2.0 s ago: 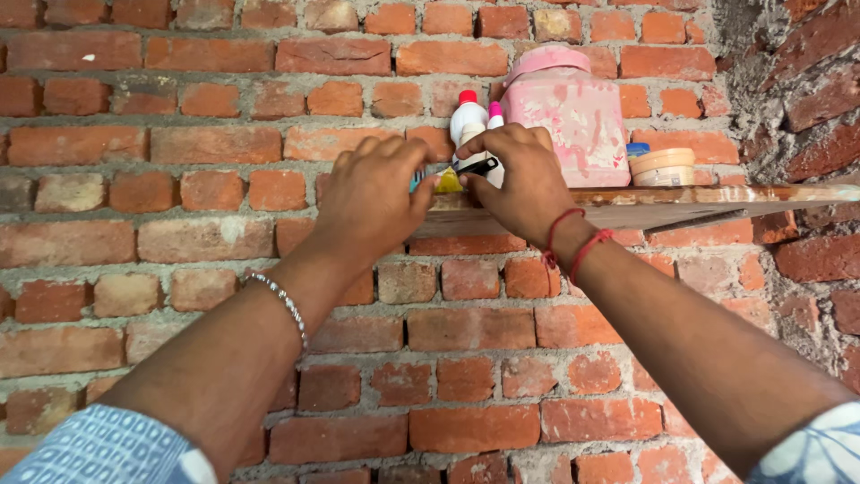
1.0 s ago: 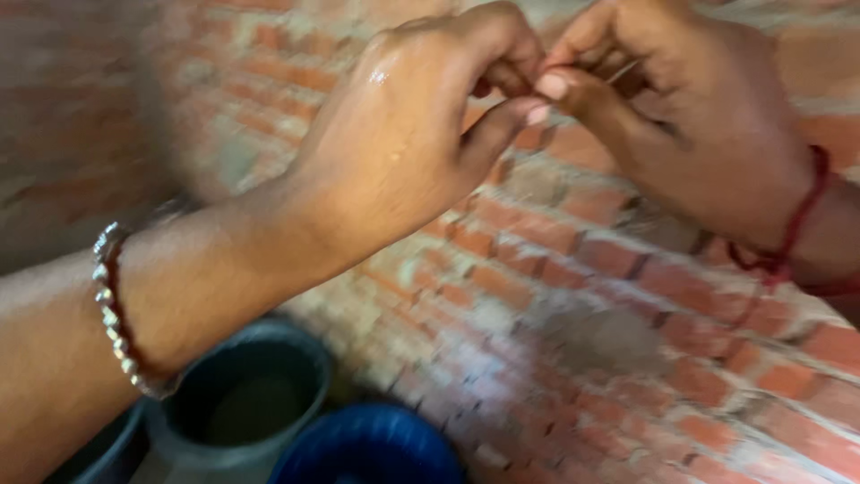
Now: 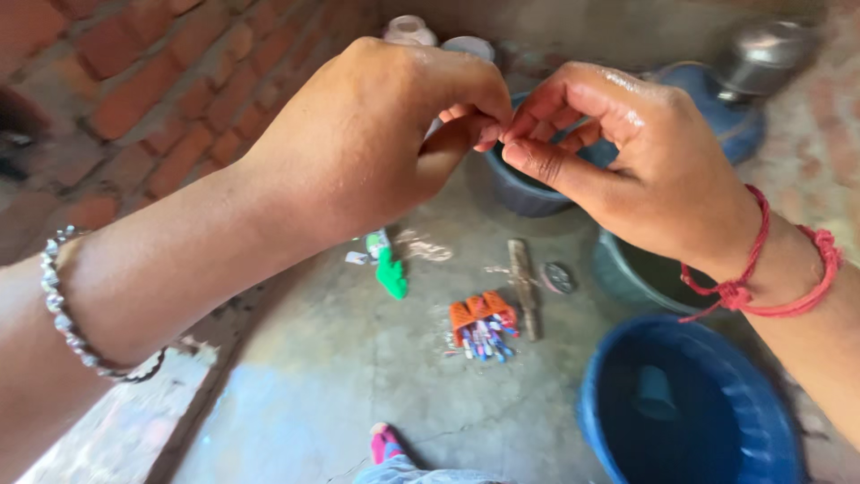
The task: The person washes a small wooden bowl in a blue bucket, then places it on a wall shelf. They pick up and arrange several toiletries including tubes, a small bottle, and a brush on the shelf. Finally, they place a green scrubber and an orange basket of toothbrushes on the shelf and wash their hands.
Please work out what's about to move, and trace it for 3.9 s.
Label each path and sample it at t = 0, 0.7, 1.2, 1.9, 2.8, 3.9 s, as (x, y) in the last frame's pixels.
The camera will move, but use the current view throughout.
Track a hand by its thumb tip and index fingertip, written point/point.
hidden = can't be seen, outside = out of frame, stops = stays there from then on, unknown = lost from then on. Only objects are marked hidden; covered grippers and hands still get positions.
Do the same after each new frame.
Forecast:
small bottle with orange cap: hidden hidden (388, 184) (388, 184) (396, 168) (379, 179)
left hand: (469, 138)/(491, 124) (354, 64)/(355, 53) (345, 13)/(347, 15) (383, 106)/(382, 107) (399, 157)/(383, 162) (393, 158)/(378, 154)
right hand: (511, 154)/(517, 132) (366, 68)/(370, 62) (354, 21)/(358, 20) (383, 104)/(388, 104) (397, 160)/(397, 148) (397, 169)/(400, 157)

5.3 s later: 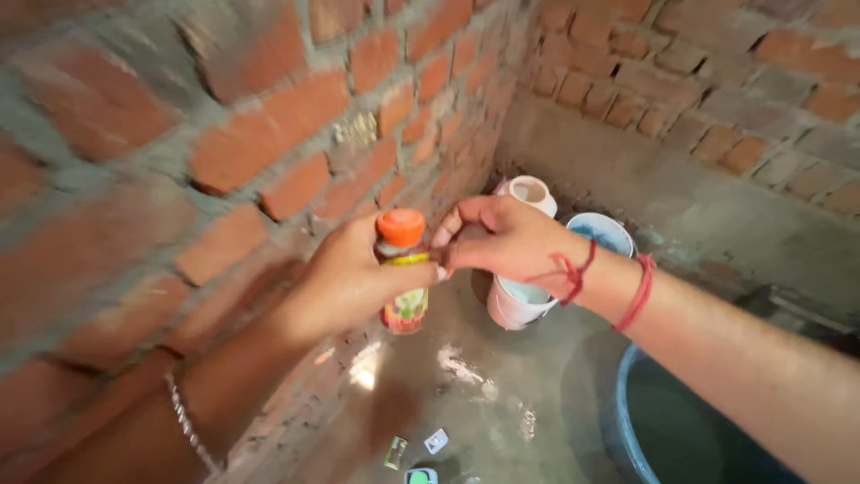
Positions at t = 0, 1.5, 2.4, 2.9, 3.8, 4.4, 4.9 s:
small bottle with orange cap: (403, 273) (196, 162) hidden hidden hidden hidden hidden
left hand: (439, 274)/(431, 249) (204, 114)/(193, 95) unknown
right hand: (448, 262)/(436, 250) (262, 114)/(214, 104) unknown

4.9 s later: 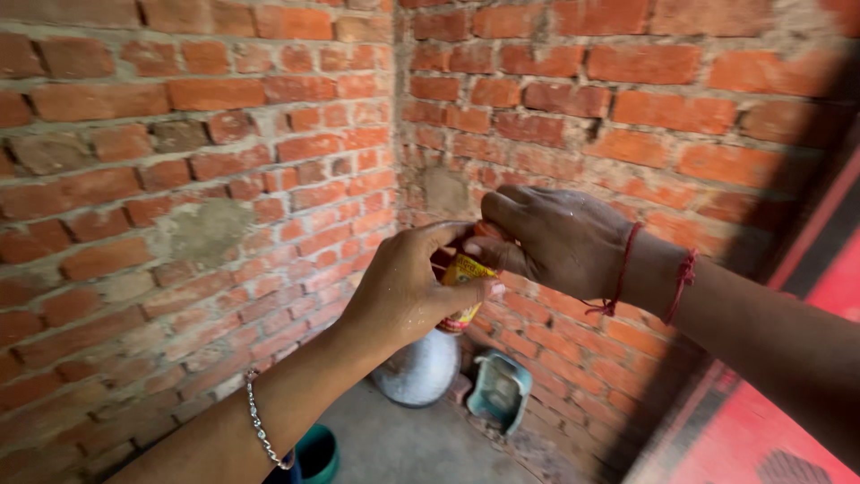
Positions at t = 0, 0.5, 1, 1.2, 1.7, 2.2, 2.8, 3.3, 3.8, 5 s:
small bottle with orange cap: (466, 280) (260, 164) (187, 177) (76, 212) outside outside hidden hidden hidden hidden
left hand: (491, 291)/(486, 241) (274, 160)/(254, 105) (206, 181)/(152, 78) (115, 203)/(8, 124) outside outside unknown
right hand: (474, 253)/(496, 229) (267, 153)/(292, 133) (194, 154)/(208, 124) (37, 179)/(44, 152) outside outside unknown

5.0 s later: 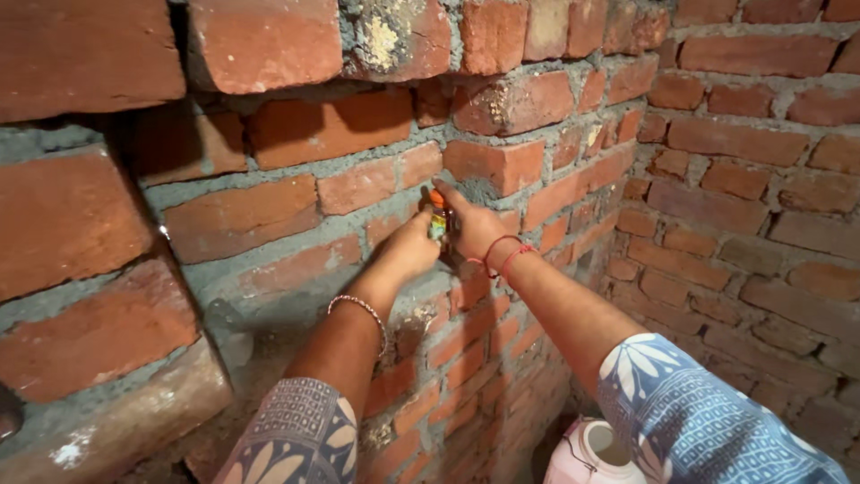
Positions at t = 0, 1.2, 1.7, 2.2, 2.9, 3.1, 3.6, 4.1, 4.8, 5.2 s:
left hand: (445, 240)/(435, 206) outside outside outside outside outside outside outside outside outside
right hand: (452, 232)/(439, 183) outside outside outside outside outside outside outside outside outside

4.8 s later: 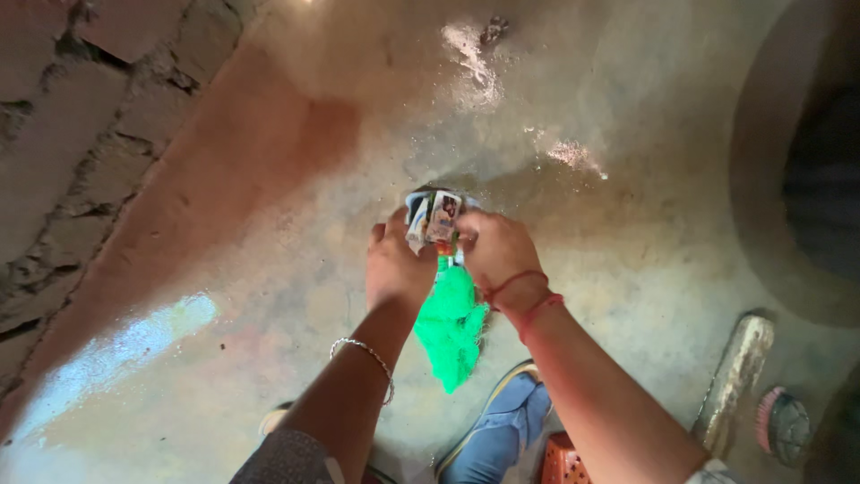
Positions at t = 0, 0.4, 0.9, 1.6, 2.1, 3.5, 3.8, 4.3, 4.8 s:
grey soap dish with green soap: (441, 226) (441, 226) (441, 226) (484, 239) (484, 266) (461, 249) (463, 263) (475, 260) (474, 242)
green mesh scrubber: (450, 324) (450, 324) (450, 324) (454, 303) (420, 281) (419, 282) (419, 285) (435, 294) (412, 273)
white shampoo sachet with portrait: (443, 218) (462, 211) (478, 261) stops
green sachet: (427, 215) (438, 226) (452, 240) (452, 240) (452, 240) hidden hidden hidden hidden
white sachet with dark print: (417, 219) (438, 240) hidden hidden hidden hidden hidden hidden hidden
small metal nail clipper: hidden hidden hidden hidden (457, 346) (491, 250) (487, 266) (502, 250) hidden
left hand: (427, 245)/(411, 208) (429, 258)/(435, 222) (455, 263)/(414, 236) (421, 267)/(411, 278) (416, 265)/(384, 252) (423, 243)/(397, 228) (395, 218)/(378, 220) (387, 238)/(383, 229) (343, 193)/(357, 201)
right hand: (462, 237)/(459, 216) (453, 242)/(453, 208) (475, 252)/(489, 240) (506, 271)/(507, 270) (515, 271)/(525, 258) (494, 258)/(505, 262) (483, 276)/(496, 263) (495, 249)/(499, 233) (508, 240)/(511, 233)

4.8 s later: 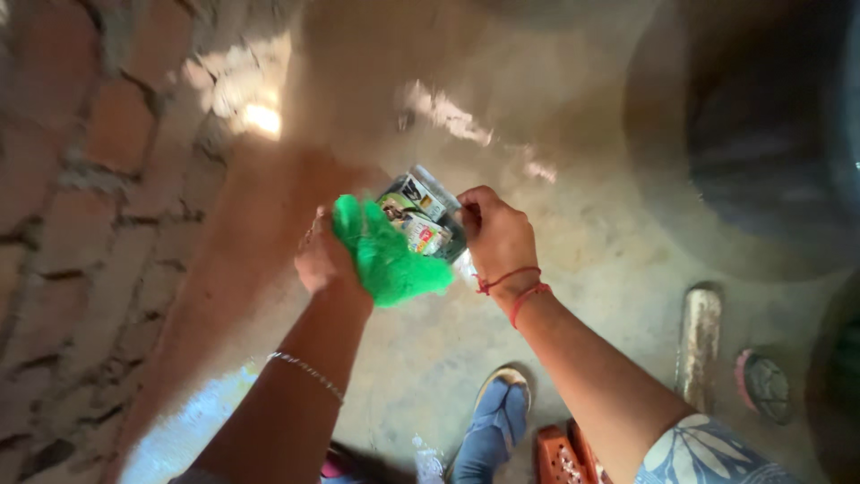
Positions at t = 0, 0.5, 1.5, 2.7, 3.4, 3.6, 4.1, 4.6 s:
grey soap dish with green soap: (422, 218) (490, 169) hidden hidden hidden hidden hidden hidden
green mesh scrubber: (386, 255) (361, 99) hidden hidden hidden hidden hidden hidden
left hand: (321, 211)/(337, 215) (231, 35)/(287, 29) unknown
right hand: (462, 209)/(463, 203) (569, 147)/(563, 110) unknown

